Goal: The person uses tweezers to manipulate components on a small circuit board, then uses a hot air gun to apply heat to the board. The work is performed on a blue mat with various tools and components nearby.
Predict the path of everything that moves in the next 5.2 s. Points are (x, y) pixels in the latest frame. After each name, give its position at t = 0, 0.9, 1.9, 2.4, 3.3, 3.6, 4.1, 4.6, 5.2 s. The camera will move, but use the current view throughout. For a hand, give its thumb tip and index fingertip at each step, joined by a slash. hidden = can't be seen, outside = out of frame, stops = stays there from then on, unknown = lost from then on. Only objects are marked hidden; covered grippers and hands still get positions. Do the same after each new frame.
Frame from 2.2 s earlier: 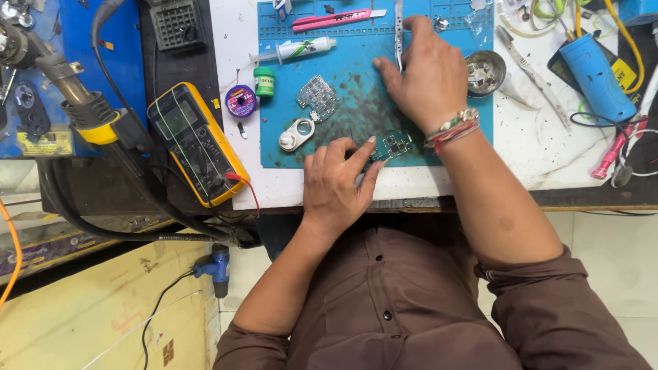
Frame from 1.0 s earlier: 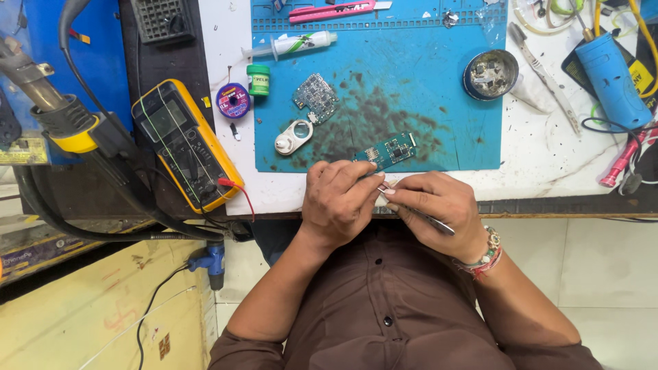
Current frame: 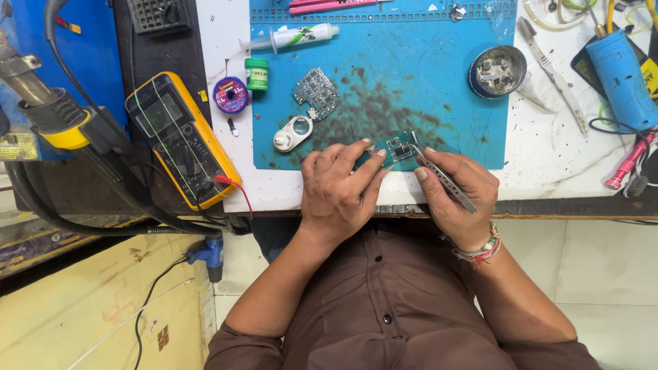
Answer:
metal tweezers: (442, 178) (437, 181) (433, 186) (427, 191) (425, 187) (428, 191) (435, 184) (412, 179) (408, 176)
left hand: (382, 175)/(381, 152) (382, 174)/(381, 152) (382, 174)/(381, 152) (382, 173)/(380, 153) (382, 173)/(380, 153) (382, 172)/(380, 153) (397, 197)/(382, 150) (392, 186)/(366, 129) (394, 189)/(370, 134)
right hand: (421, 170)/(428, 151) (420, 172)/(423, 153) (417, 177)/(419, 163) (412, 177)/(414, 164) (411, 175)/(411, 161) (413, 178)/(413, 164) (417, 170)/(422, 156) (401, 168)/(396, 151) (397, 164)/(392, 146)

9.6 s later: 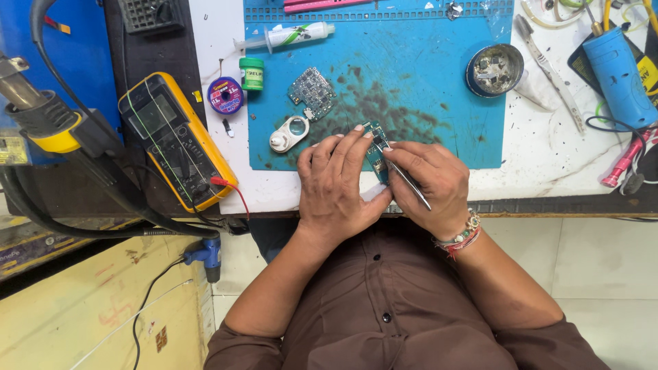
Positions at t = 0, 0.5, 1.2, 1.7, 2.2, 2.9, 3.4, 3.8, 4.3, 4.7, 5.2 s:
metal tweezers: (404, 175) (404, 175) (404, 178) (405, 175) (404, 172) (410, 181) (425, 172) (427, 174) (426, 172) (420, 173) (405, 184)
small green circuit board: (378, 153) (378, 152) (377, 152) (378, 153) (379, 154) (378, 154) (380, 159) (379, 159) (384, 165) (391, 152) (393, 149)
left hand: (387, 188)/(368, 134) (387, 187)/(369, 134) (386, 185)/(367, 133) (387, 187)/(369, 134) (390, 189)/(369, 134) (388, 186)/(368, 134) (400, 193)/(365, 130) (399, 188)/(363, 131) (384, 188)/(371, 142) (386, 178)/(366, 140) (381, 175)/(369, 144)
right hand: (392, 166)/(389, 150) (394, 166)/(388, 150) (393, 167)/(388, 152) (394, 165)/(389, 150) (393, 163)/(388, 146) (396, 166)/(392, 156) (401, 158)/(410, 142) (405, 158)/(413, 144) (405, 160)/(414, 142) (401, 156)/(408, 141) (391, 171)/(392, 152)

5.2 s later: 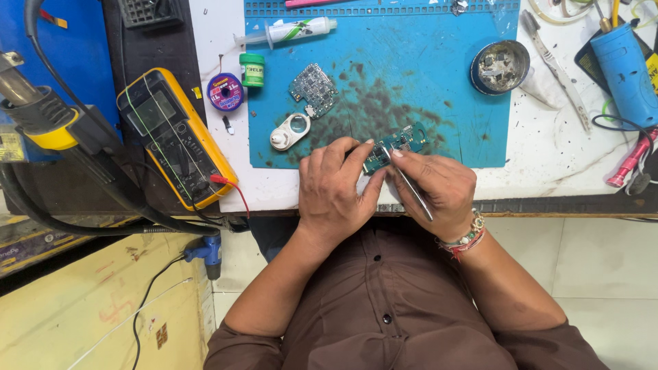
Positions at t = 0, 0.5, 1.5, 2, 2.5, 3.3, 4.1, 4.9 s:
right hand: (392, 170)/(394, 151) (395, 172)/(394, 157) (394, 174)/(395, 161) (396, 174)/(395, 161) (394, 172)/(394, 159) (394, 175)/(396, 164) (393, 178)/(394, 165) (389, 180)/(389, 167)

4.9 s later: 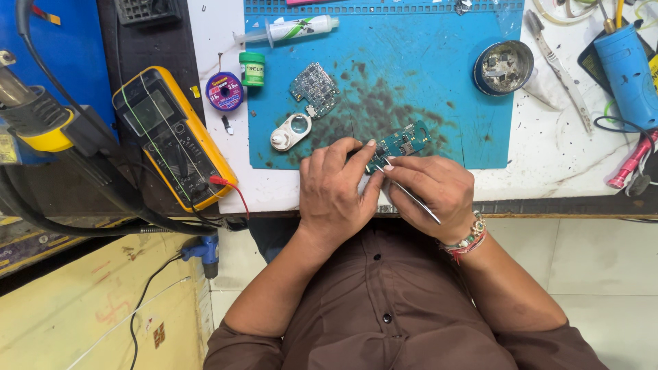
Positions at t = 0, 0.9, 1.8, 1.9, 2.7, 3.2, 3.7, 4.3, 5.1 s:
right hand: (390, 181)/(391, 168) (390, 182)/(391, 167) (390, 181)/(393, 167) (390, 181)/(391, 168) (392, 180)/(393, 167) (397, 177)/(398, 164) (403, 172)/(404, 158) (406, 169)/(402, 152) (391, 175)/(398, 160)

